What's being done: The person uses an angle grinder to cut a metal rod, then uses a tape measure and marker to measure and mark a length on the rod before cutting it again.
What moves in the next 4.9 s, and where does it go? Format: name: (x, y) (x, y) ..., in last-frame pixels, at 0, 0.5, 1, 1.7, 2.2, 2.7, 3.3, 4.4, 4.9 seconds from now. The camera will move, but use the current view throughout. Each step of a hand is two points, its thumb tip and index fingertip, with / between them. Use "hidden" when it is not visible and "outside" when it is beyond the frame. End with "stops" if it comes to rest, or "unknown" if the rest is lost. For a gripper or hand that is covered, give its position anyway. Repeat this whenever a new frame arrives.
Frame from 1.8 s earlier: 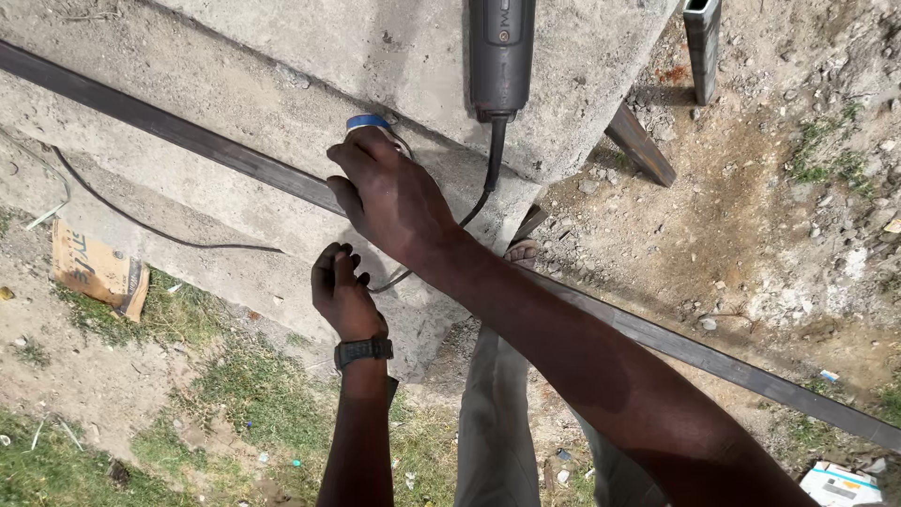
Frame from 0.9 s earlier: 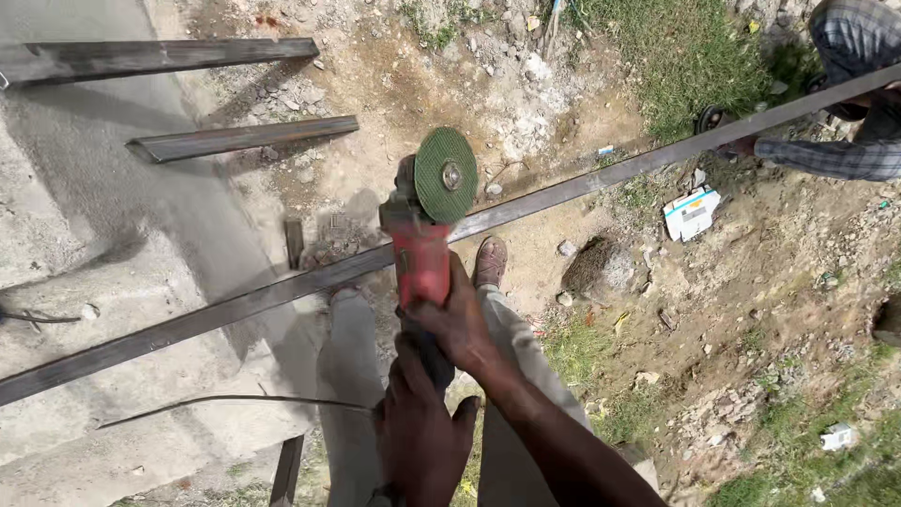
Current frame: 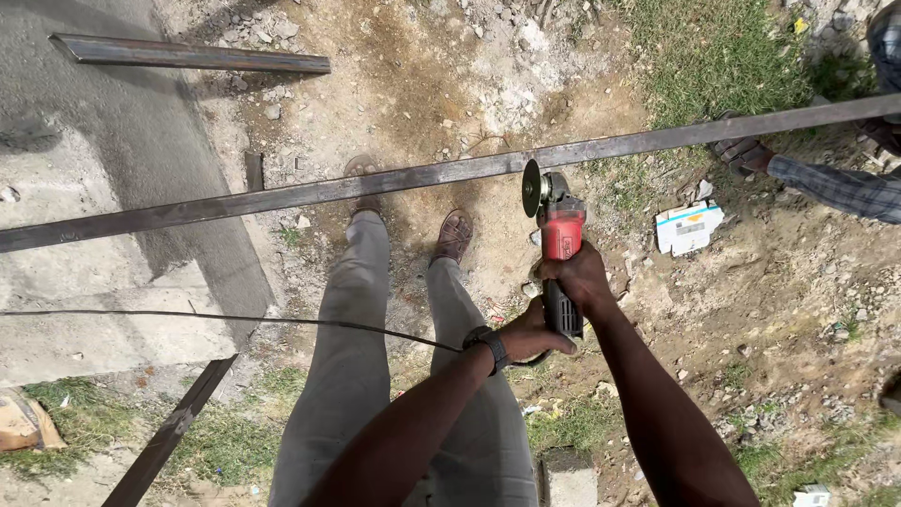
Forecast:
red and black angle grinder: (560, 239) (555, 226) (549, 226) (547, 222) (546, 209) (545, 237) (543, 226) (540, 209) (544, 228)
left hand: (570, 337)/(556, 310) (567, 226)/(557, 239) (562, 226)/(554, 237) (556, 220)/(549, 233) (555, 208)/(550, 224) (553, 237)/(548, 247) (549, 227)/(543, 237) (548, 209)/(542, 226) (552, 230)/(545, 240)
right hand: (545, 272)/(551, 257) (539, 249)/(545, 241) (534, 248)/(541, 239) (532, 242)/(541, 243) (534, 233)/(541, 236) (531, 261)/(538, 256) (526, 250)/(535, 244) (526, 231)/(532, 235) (527, 251)/(533, 249)

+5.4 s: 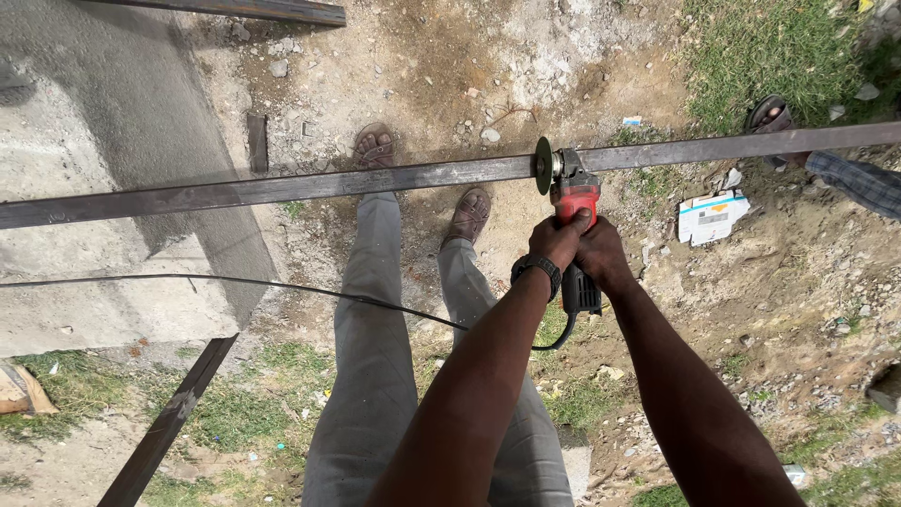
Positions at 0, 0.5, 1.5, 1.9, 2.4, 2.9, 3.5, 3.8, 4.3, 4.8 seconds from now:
red and black angle grinder: (576, 210) (577, 211) (565, 231) (536, 218) (564, 223) (571, 225) (608, 261) (605, 269) (50, 300) outside
left hand: (588, 212)/(576, 221) (589, 214)/(576, 222) (576, 233)/(565, 238) (549, 218)/(542, 221) (577, 223)/(565, 232) (583, 225)/(570, 235) (566, 367)/(589, 334) (566, 393)/(570, 382) (111, 381)/(54, 342) outside
right hand: (558, 235)/(566, 233) (561, 238)/(566, 229) (546, 256)/(555, 238) (527, 236)/(546, 232) (552, 242)/(567, 234) (558, 252)/(565, 246) (581, 277)/(576, 277) (585, 286)/(570, 286) (68, 365)/(82, 322) outside

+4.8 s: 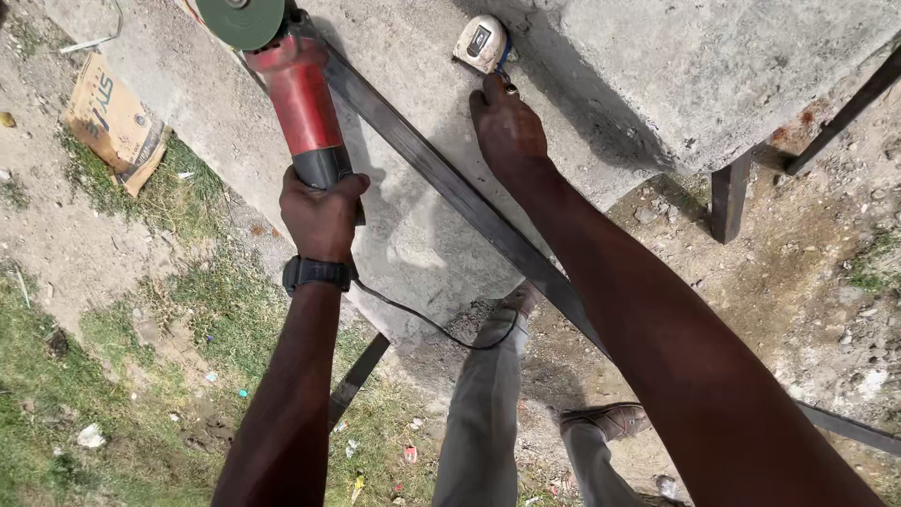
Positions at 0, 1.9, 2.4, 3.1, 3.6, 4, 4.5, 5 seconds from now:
white and blue tape measure: (481, 45) outside outside outside (633, 433) (650, 421) (670, 406) (703, 445)
long square metal rod: (472, 204) (472, 204) (500, 246) (651, 333) (615, 309) stops
right hand: (491, 120)/(480, 104) outside outside outside outside outside outside outside

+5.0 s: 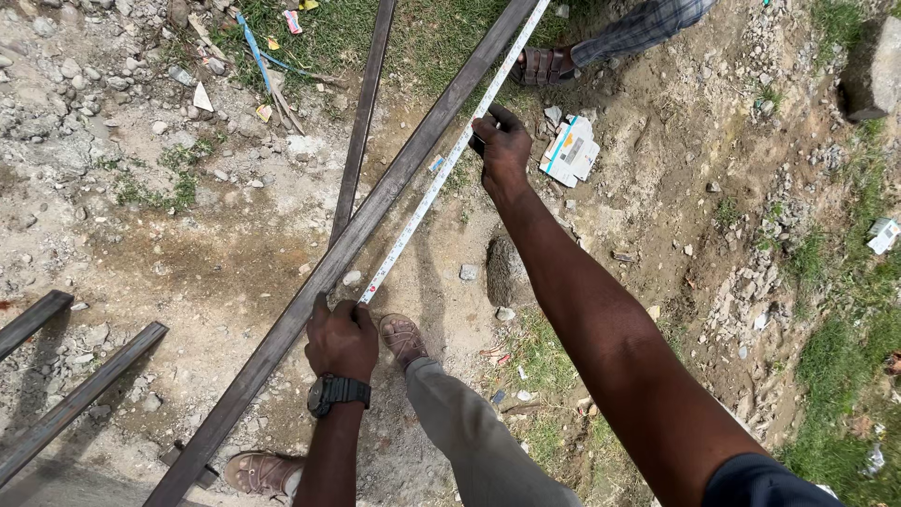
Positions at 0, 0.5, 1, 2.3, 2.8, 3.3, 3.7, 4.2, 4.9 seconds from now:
white and blue tape measure: (352, 313) (370, 299) (268, 337) (176, 439) (174, 442) (177, 442) (179, 440) (182, 436) (271, 504)
thin white marker: hidden hidden hidden (258, 349) (266, 329) (258, 337) (262, 336) (383, 378) outside
left hand: (361, 307)/(356, 305) (374, 290)/(369, 292) (269, 335)/(266, 326) (175, 437)/(172, 441) (175, 440)/(171, 441) (179, 440)/(172, 442) (181, 439)/(172, 443) (178, 437)/(177, 436) outside
right hand: (477, 125)/(488, 107) (473, 114)/(483, 100) (431, 232)/(427, 211) (260, 354)/(254, 342) (274, 334)/(266, 323) (265, 344)/(256, 335) (268, 344)/(260, 333) (386, 378)/(383, 373) (332, 295)/(328, 306)

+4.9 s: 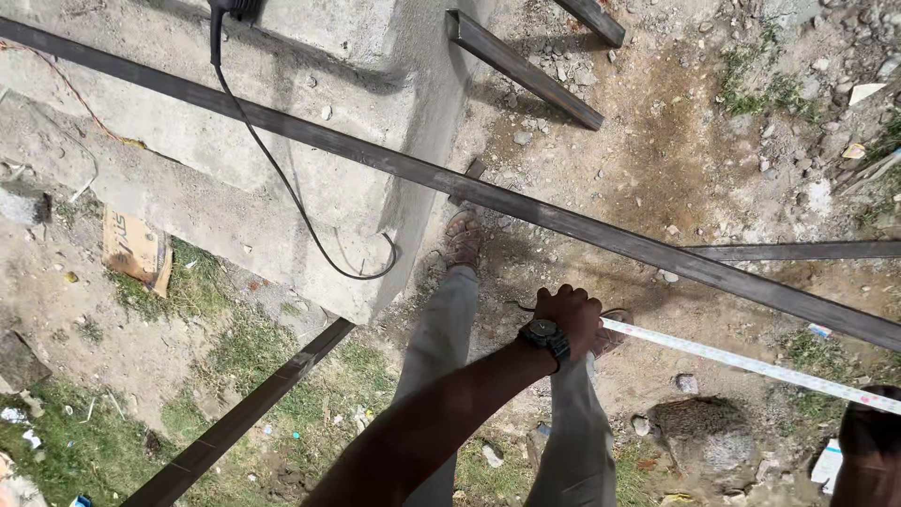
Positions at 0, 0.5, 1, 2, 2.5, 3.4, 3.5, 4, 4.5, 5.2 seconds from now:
red and black angle grinder: (235, 7) hidden hidden outside (709, 295) (767, 347) (768, 345) (764, 343) (763, 336) (751, 317)
white and blue tape measure: (581, 317) (369, 195) (172, 82) (237, 86) (237, 86) hidden hidden hidden hidden hidden
thin white marker: (550, 277) (415, 177) (163, 101) hidden hidden hidden hidden hidden hidden hidden
left hand: (602, 335)/(588, 320) (345, 174)/(284, 149) (155, 90)/(148, 82) (220, 22)/outside (623, 393)/(606, 327) (763, 353)/(747, 346) (760, 353)/(743, 346) (751, 353)/(738, 347) (754, 343)/(744, 339) (741, 328)/(730, 328)
right hand: outside/(896, 388) (405, 178)/(405, 164) (172, 103)/(167, 92) outside (669, 307)/(683, 296) (727, 357)/(738, 354) (733, 355)/(739, 356) (730, 354)/(742, 358) (729, 349)/(740, 352) (714, 341)/(732, 342)

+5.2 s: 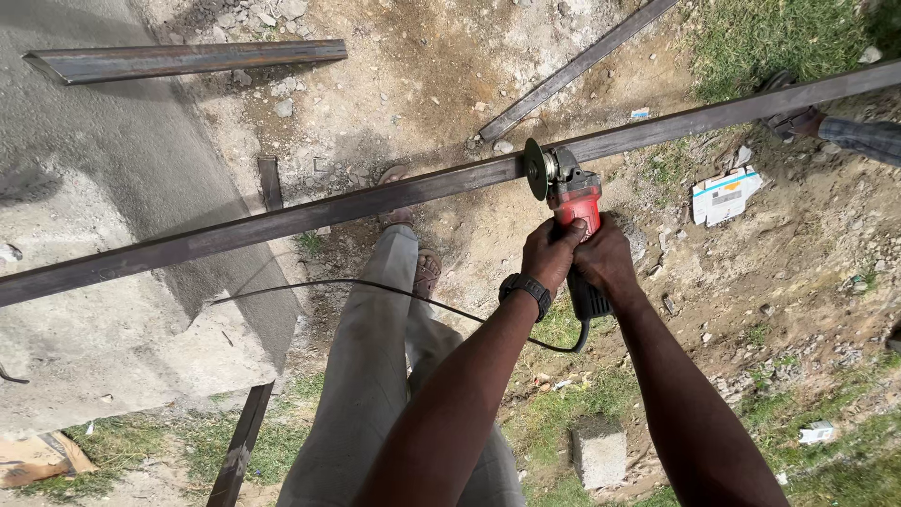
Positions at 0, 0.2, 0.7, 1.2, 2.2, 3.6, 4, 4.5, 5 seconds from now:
right hand: (571, 243)/(588, 230) (570, 239)/(586, 228) (573, 253)/(588, 240) (568, 248)/(588, 238) (570, 233)/(589, 224) (588, 236)/(603, 228) (577, 229)/(596, 217) stops

